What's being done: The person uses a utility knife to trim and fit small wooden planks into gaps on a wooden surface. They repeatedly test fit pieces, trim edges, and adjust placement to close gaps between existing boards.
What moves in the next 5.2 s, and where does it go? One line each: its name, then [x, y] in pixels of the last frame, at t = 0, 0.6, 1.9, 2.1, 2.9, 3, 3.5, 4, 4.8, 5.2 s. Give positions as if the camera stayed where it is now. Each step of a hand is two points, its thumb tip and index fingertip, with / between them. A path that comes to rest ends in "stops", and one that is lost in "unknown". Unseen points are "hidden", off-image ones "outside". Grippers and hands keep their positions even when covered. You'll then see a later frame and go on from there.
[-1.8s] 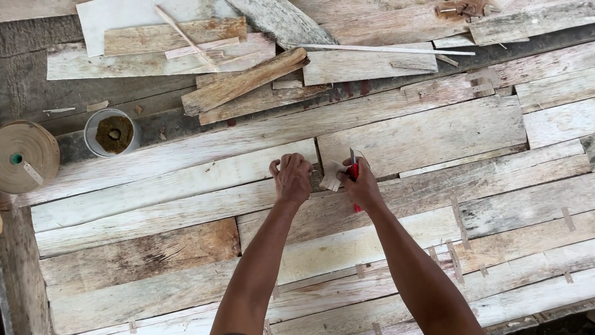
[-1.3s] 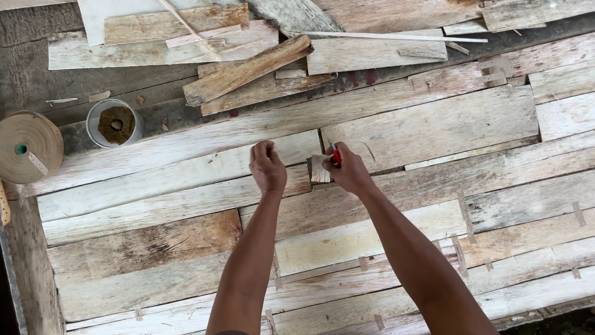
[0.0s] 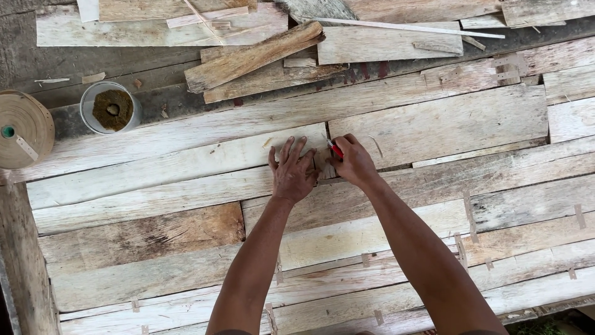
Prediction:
red utility knife: [336, 150] [417, 184] [428, 173] [424, 172] [427, 169] [426, 168] [385, 147] [438, 145] [538, 122] [544, 124]
left hand: [317, 170]/[315, 150] [335, 176]/[328, 149] [344, 178]/[341, 155] [343, 178]/[341, 155] [346, 178]/[340, 154] [344, 178]/[338, 153] [338, 177]/[319, 145] [371, 175]/[362, 140] [409, 165]/[390, 130] [406, 165]/[389, 132]
right hand: [329, 160]/[332, 146] [402, 184]/[413, 175] [415, 175]/[427, 170] [412, 172]/[420, 169] [408, 169]/[431, 159] [410, 168]/[430, 158] [379, 149]/[388, 149] [430, 143]/[433, 150] [519, 117]/[543, 117] [521, 119]/[547, 122]

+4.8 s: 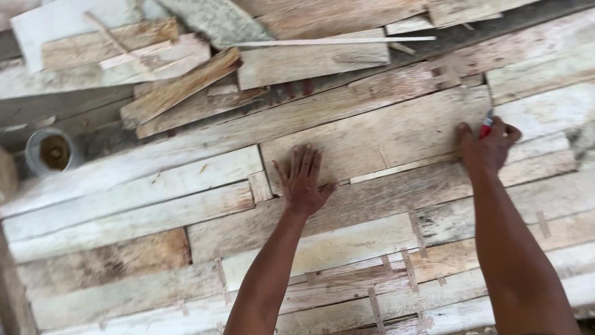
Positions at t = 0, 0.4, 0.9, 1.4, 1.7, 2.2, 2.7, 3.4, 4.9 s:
red utility knife: [486, 128] [492, 129] [489, 130] [480, 131] [390, 157] [393, 154] [317, 166] [260, 186] [256, 189]
left hand: [336, 184]/[320, 147] [338, 183]/[320, 150] [307, 182]/[289, 154] [306, 183]/[293, 158] [328, 174]/[316, 145] [332, 175]/[323, 147] [248, 212]/[231, 179] [238, 204]/[231, 182] [147, 208]/[129, 193]
right hand: [463, 123]/[493, 121] [467, 125]/[497, 127] [466, 126]/[500, 122] [459, 133]/[481, 132] [381, 166]/[391, 159] [386, 160]/[396, 157] [309, 174]/[313, 159] [253, 197]/[244, 176] [254, 198]/[237, 175]

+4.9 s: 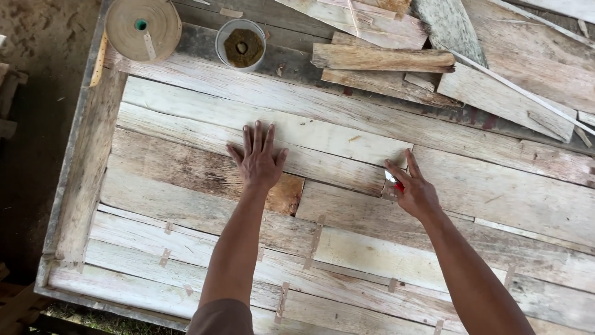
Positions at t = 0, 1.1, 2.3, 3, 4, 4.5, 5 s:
red utility knife: [397, 184] [399, 180] [396, 179] [387, 290] outside outside outside
left hand: [286, 148]/[272, 125] [287, 151]/[275, 127] [299, 163]/[287, 135] [302, 262]/[297, 230] outside/[411, 301] outside/[531, 298] outside
right hand: [388, 190]/[385, 163] [386, 188]/[402, 156] [386, 190]/[401, 157] [379, 292]/[398, 266] outside outside outside

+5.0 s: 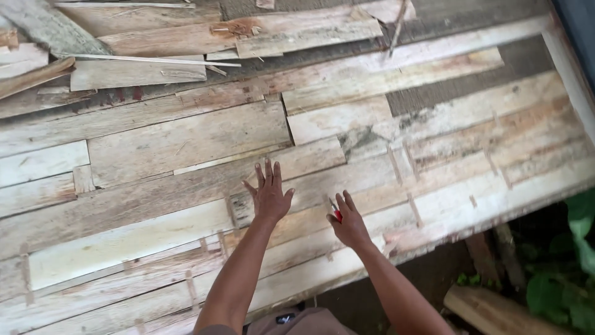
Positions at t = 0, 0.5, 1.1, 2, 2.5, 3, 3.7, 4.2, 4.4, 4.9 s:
red utility knife: [337, 213] [381, 169] [392, 119] [392, 121] [397, 121] [404, 122] [409, 115] [409, 113] [402, 113] [400, 108]
short pale wooden plank: [339, 119] [339, 119] [339, 119] [340, 125] [340, 126] [344, 124] [351, 119] [342, 122] stops
left hand: [291, 189]/[276, 163] [297, 152]/[280, 134] [307, 134]/[275, 120] [304, 136]/[275, 121] [303, 137]/[274, 123] [288, 128]/[285, 125] [277, 120]/[304, 132] [288, 136]/[288, 133] [294, 140]/[294, 135] [292, 139]/[293, 138]
right hand: [327, 218]/[337, 197] [372, 169]/[376, 154] [385, 120]/[393, 108] [381, 125]/[391, 110] [387, 120]/[389, 114] [393, 116]/[395, 111] [402, 104]/[404, 104] [400, 107]/[399, 101] [392, 115]/[390, 109] [391, 109]/[388, 105]

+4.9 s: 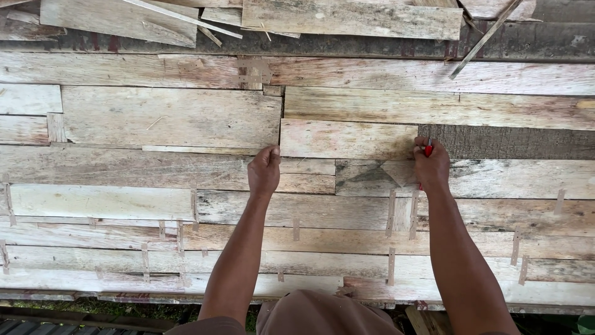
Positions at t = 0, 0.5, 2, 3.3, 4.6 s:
red utility knife: [427, 152] [427, 155] [424, 157] [429, 154] [432, 167]
left hand: [277, 151]/[280, 148] [276, 153]/[277, 148] [292, 158]/[282, 124] [277, 127]/[287, 118] [282, 129]/[291, 120]
right hand: [416, 149]/[415, 141] [415, 153]/[415, 146] [407, 158]/[415, 148] [412, 150]/[418, 147] [422, 148]/[428, 149]

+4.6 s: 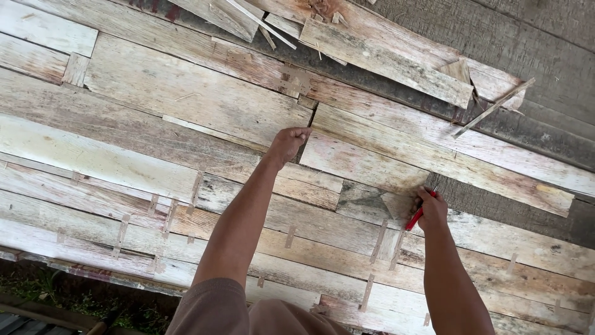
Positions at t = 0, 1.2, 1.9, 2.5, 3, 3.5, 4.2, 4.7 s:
red utility knife: [423, 207] [426, 204] [426, 200] [422, 194] [420, 191] [419, 192] [454, 187] [453, 176]
short pale wooden plank: [364, 165] [364, 166] [362, 165] [365, 163] [364, 160] [364, 159] [397, 160] [397, 160]
left hand: [305, 137]/[313, 132] [298, 139]/[302, 146] [308, 165]/[308, 136] [311, 164]/[310, 136] [309, 163]/[306, 133] [305, 159]/[305, 133] [358, 158]/[359, 125] [376, 150]/[377, 121]
right hand: [418, 188]/[423, 190] [415, 194]/[426, 186] [408, 196]/[419, 192] [407, 191]/[416, 186] [404, 187]/[414, 183] [404, 188]/[413, 183] [449, 184]/[468, 177] [447, 170]/[468, 160]

